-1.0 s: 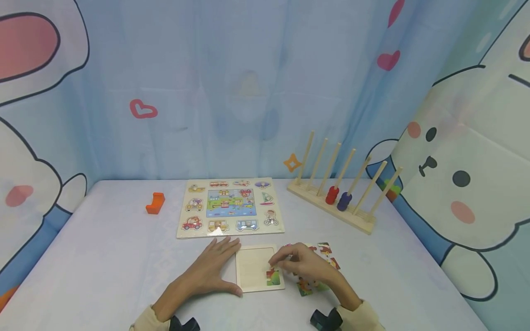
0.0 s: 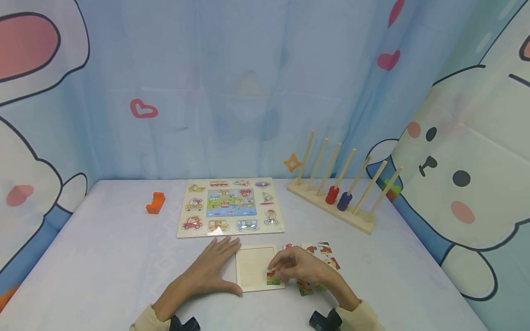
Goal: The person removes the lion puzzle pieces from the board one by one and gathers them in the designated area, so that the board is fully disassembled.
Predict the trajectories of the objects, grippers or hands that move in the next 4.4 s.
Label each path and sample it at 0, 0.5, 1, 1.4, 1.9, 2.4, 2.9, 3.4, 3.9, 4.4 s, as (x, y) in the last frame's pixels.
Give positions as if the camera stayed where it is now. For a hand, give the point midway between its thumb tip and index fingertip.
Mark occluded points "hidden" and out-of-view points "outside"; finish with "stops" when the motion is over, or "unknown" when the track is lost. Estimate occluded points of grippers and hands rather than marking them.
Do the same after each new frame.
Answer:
green corner jigsaw piece: (273, 277) (277, 276) (297, 268) (318, 265) (338, 275) (342, 279) (340, 279) (340, 280) (341, 281) hidden
right hand: (287, 268) (288, 263) (307, 256) (330, 253) (347, 261) stops

